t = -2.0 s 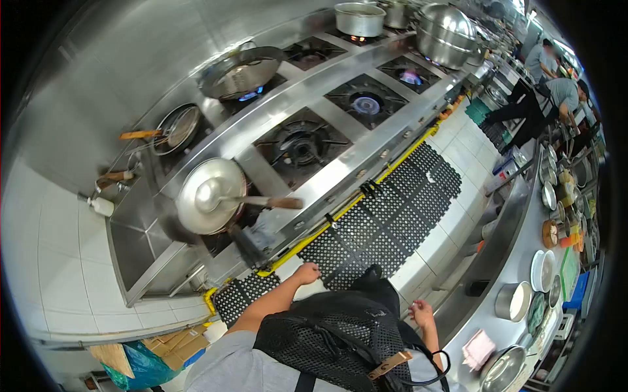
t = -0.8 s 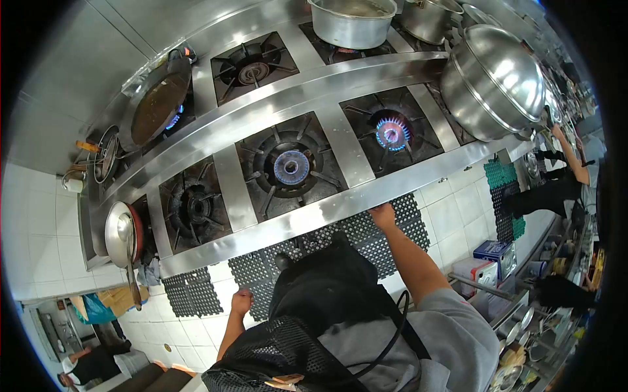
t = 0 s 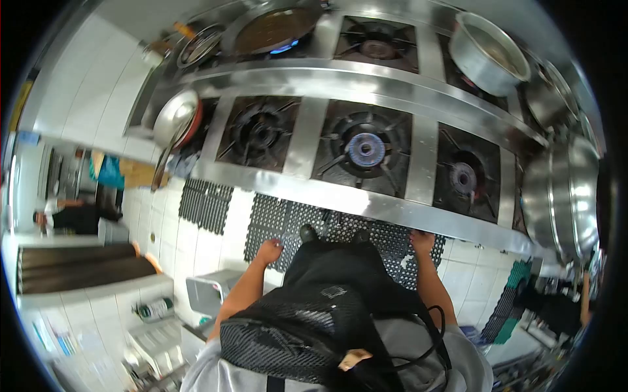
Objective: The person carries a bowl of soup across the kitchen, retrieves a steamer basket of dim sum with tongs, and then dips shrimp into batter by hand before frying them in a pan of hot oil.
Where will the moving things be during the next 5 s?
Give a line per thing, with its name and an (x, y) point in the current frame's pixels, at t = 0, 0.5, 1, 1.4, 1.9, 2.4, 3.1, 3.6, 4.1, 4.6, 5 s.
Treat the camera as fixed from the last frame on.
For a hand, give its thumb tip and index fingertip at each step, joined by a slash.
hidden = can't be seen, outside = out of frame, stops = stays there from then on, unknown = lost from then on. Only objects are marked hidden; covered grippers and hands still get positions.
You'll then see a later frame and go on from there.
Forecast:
left hand: (282, 245)/(279, 243) (286, 203)/(276, 200) (285, 196)/(286, 191) (289, 195)/(288, 194) (285, 200)/(280, 199) (234, 314)/(239, 312) outside outside outside outside outside
right hand: (415, 225)/(415, 226) (403, 269)/(403, 274) (384, 282)/(384, 284) (382, 281)/(379, 285) (384, 273)/(385, 278) (358, 210)/(363, 211) (305, 247)/(309, 244) (286, 263)/(290, 260) (267, 365)/(269, 360) outside outside

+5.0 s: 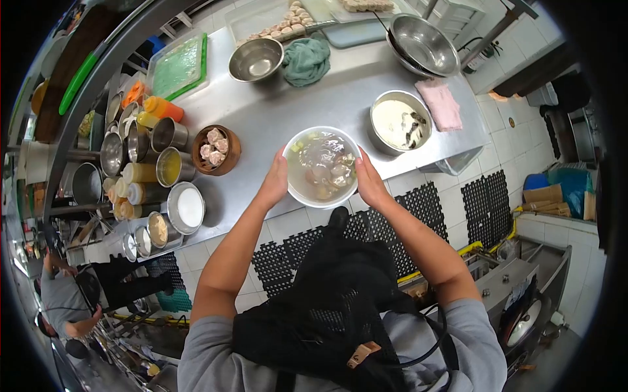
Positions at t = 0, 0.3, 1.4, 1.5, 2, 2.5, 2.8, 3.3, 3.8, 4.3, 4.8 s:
white bowl of soup: (322, 166) (361, 202) (555, 169) (557, 161) (557, 113) (532, 50) (507, 13) outside outside outside outside
white saucer plate: hidden hidden hidden hidden (556, 121) (532, 58) (508, 21) outside outside outside outside
left hand: (284, 152)/(288, 144) (325, 190)/(325, 175) (551, 149)/(546, 140) (554, 141)/(549, 134) unknown
right hand: (361, 155)/(356, 143) (398, 194)/(391, 181) (563, 178)/(560, 169) (565, 170)/(561, 162) (566, 114)/(561, 107) (535, 51)/(528, 45) (510, 15)/(503, 12) outside outside outside outside

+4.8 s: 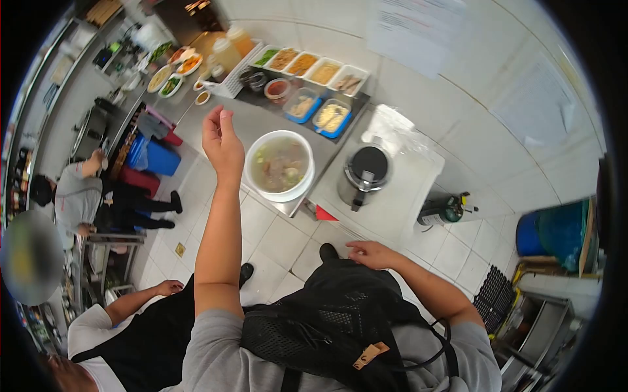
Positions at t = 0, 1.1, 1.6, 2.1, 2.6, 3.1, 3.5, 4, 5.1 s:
left hand: (223, 108)/(227, 106) (500, 275)/(496, 267) (517, 323)/(516, 319) (498, 371)/(500, 367) outside outside outside unknown
right hand: (350, 255)/(348, 244) (421, 354)/(415, 351) (446, 361)/(444, 359) outside/(462, 390) outside outside outside outside outside

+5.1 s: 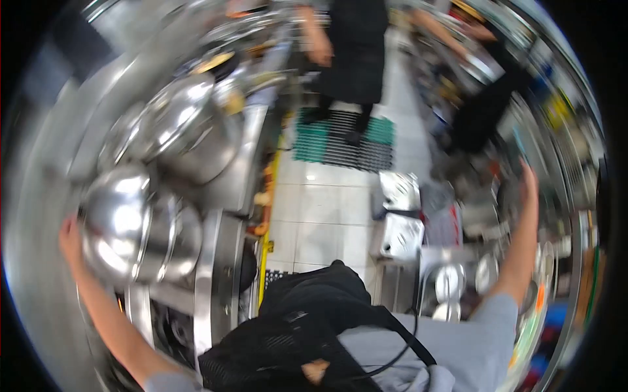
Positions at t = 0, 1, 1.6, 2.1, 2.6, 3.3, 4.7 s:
domed steel steamer lid: (116, 221) (118, 223) (87, 226) (89, 228) (91, 227) (99, 217) (130, 334)
long metal tongs: hidden hidden (98, 188) (89, 187) (79, 194) (78, 219) outside
bamboo basket of white dumplings: hidden hidden (138, 247) (138, 247) (141, 247) (136, 232) outside
left hand: (72, 214)/(74, 212) (79, 197)/(74, 208) (39, 227)/(50, 233) (39, 230)/(48, 232) (39, 229)/(47, 230) (46, 210)/(53, 214) (338, 378)/(335, 364)
right hand: (521, 156)/(520, 155) (586, 131)/(588, 126) (46, 130)/(52, 150) (48, 142)/(58, 154) (78, 203)/(92, 210) (29, 186)/(50, 206) outside

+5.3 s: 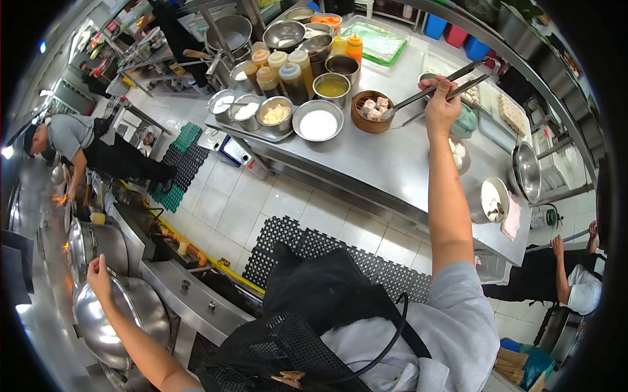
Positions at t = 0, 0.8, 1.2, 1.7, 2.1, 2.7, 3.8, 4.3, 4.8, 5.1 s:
domed steel steamer lid: (108, 321) (99, 324) (103, 321) (91, 352) (92, 348) (100, 321) (108, 325) stops
long metal tongs: (437, 94) (439, 86) (210, 122) (50, 267) (69, 304) (101, 101) hidden hidden hidden hidden
bamboo basket of siu mai: (373, 111) (373, 118) (204, 188) (82, 303) (113, 319) hidden hidden hidden hidden hidden
left hand: (100, 253)/(102, 256) (73, 327)/(76, 335) (70, 317)/(73, 326) (72, 371)/(79, 373) (71, 371)/(80, 375) (65, 314)/(60, 318) (203, 282)/(207, 290) (294, 310)/(300, 310) (415, 283)/(411, 280) (453, 228)/(445, 229)
right hand: (445, 77)/(436, 76) (428, 66)/(428, 81) (189, 74)/(201, 97) (33, 258)/(45, 259) (68, 312)/(76, 309) (92, 94)/(96, 100) (195, 38)/(205, 31) (132, 242)/(130, 246) (320, 355)/(324, 361) (329, 365)/(335, 370)

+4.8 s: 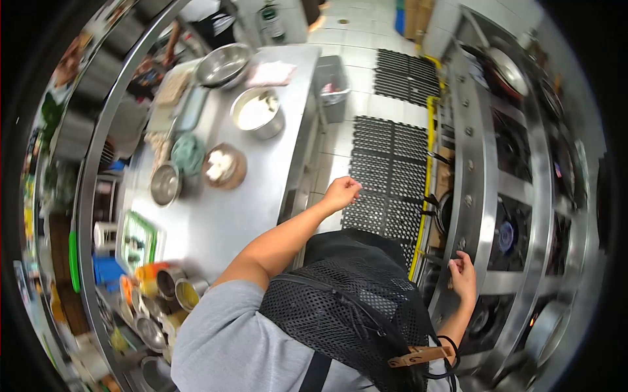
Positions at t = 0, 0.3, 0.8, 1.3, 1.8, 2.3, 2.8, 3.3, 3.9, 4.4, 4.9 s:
steel bowl of shrimp batter: (258, 112) (258, 112) (260, 111) (389, 88) (483, 96) (497, 98) (493, 93) (494, 96) (527, 121) (533, 127) (532, 128)
left hand: (360, 182)/(357, 186) (292, 157)/(297, 163) (251, 124)/(252, 121) (367, 77)/(367, 80) (477, 77)/(477, 80) (492, 81)/(492, 83) (489, 76)/(488, 79) (489, 79)/(488, 83) (518, 107)/(517, 109) (523, 115)/(521, 117) (525, 113)/(524, 113)
right hand: (451, 260)/(457, 251) (460, 246)/(464, 236) (454, 218)/(457, 209) (449, 143)/(450, 142) (469, 177)/(466, 186) (471, 166)/(469, 169) (471, 168)/(468, 170) (472, 158)/(466, 162) (535, 132)/(537, 135) (547, 136)/(549, 135) (532, 132)/(532, 133)

